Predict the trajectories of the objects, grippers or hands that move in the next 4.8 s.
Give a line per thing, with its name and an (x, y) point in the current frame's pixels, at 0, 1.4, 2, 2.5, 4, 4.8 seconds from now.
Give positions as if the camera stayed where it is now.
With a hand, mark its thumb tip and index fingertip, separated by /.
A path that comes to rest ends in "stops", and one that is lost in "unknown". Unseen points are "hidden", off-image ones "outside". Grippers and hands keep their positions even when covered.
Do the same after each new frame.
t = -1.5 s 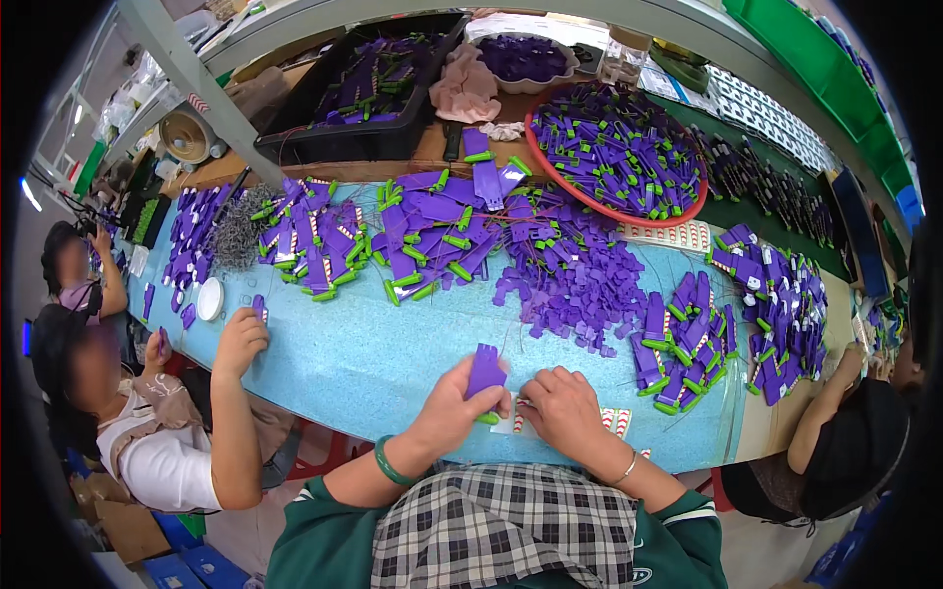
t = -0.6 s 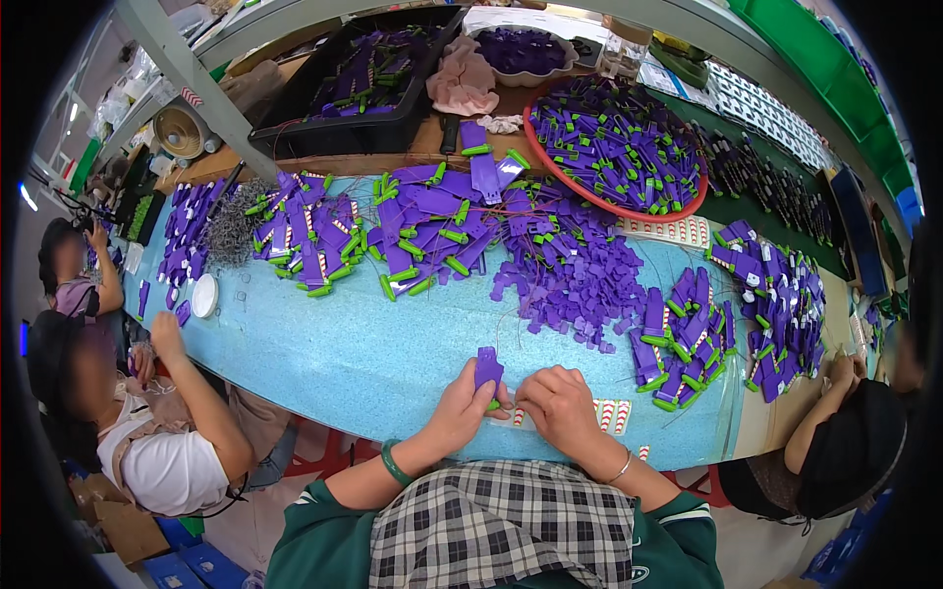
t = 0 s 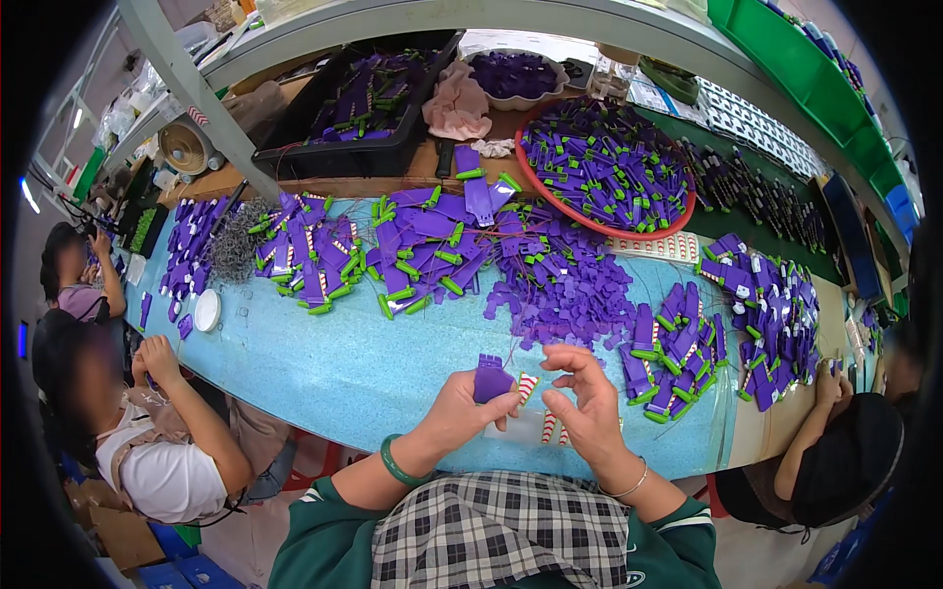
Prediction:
purple plastic body with green end: (491, 383) (516, 388) (531, 422) (524, 402) (562, 377) (553, 394)
red and white teeth sticker: (526, 387) (539, 395) (518, 426) hidden (579, 377) hidden
left hand: (517, 400)/(517, 403) (531, 411)/(541, 389) (540, 413)/(540, 441) (515, 415)/(514, 419) (518, 275)/(522, 268) (516, 390)/(521, 369)
right hand: (546, 387)/(550, 373) (534, 397)/(547, 396) (528, 410)/(517, 403) (534, 390)/(534, 398) (572, 395)/(567, 371) (568, 413)/(560, 388)

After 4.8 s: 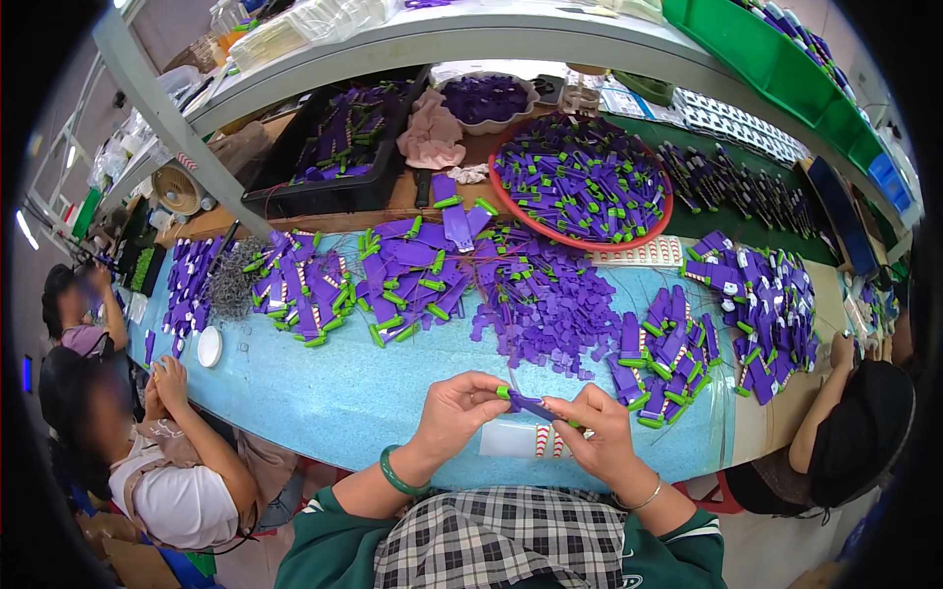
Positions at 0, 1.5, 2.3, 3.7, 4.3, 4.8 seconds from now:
purple plastic body with green end: (539, 409) (627, 337) stops
purple plastic body with green end: hidden (472, 372) (535, 426) (481, 398) (495, 412) (500, 395)
red and white teeth sticker: hidden (541, 441) hidden (532, 442) (520, 418) (522, 401)
left hand: (504, 408)/(507, 388) (479, 374)/(487, 373) (545, 429)/(546, 427) (486, 395)/(491, 390) (514, 425)/(514, 426) (502, 409)/(516, 380)
right hand: (557, 427)/(546, 403) (577, 378)/(571, 368) (541, 416)/(553, 411) (536, 436)/(537, 427) (533, 414)/(537, 403) (518, 412)/(526, 409)

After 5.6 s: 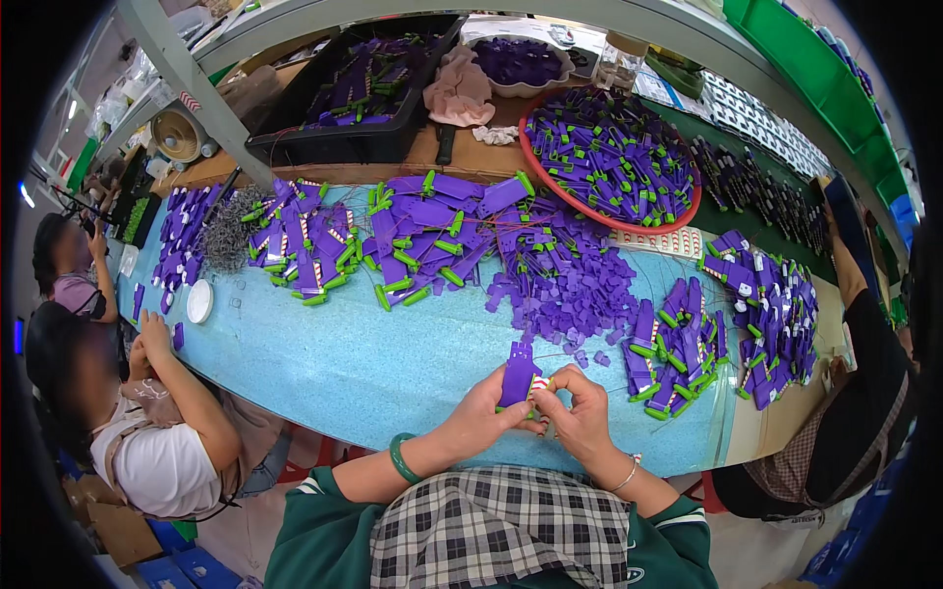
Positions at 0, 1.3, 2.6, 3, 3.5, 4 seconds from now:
purple plastic body with green end: (517, 378) (521, 403) (584, 357) (570, 366) (552, 377) (552, 380)
red and white teeth sticker: (538, 387) hidden (606, 355) (593, 366) (576, 382) (575, 384)
left hand: (531, 402)/(540, 378) (514, 409)/(520, 408) (544, 310)/(546, 304) (530, 271)/(541, 262) (523, 365)/(527, 346) (520, 371)/(524, 353)
right hand: (534, 394)/(545, 397) (541, 384)/(537, 386) (591, 370)/(591, 354) (582, 383)/(583, 353) (566, 395)/(573, 371) (566, 399)/(571, 374)

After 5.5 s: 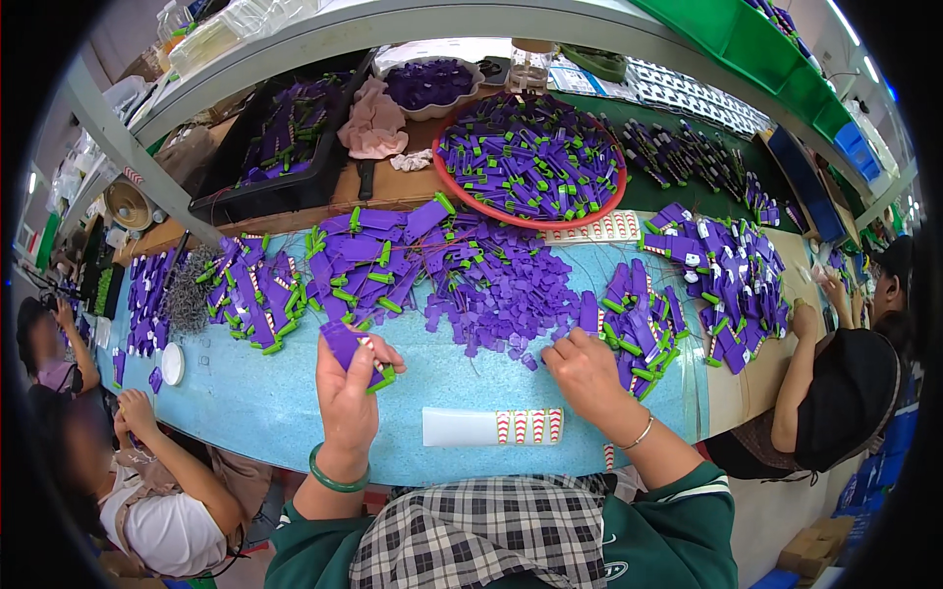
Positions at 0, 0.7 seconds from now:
purple plastic body with green end: (354, 353) (497, 406)
left hand: (367, 345)/(370, 332) (506, 413)/(503, 405)
right hand: (557, 363)/(555, 357) (513, 401)/(517, 395)

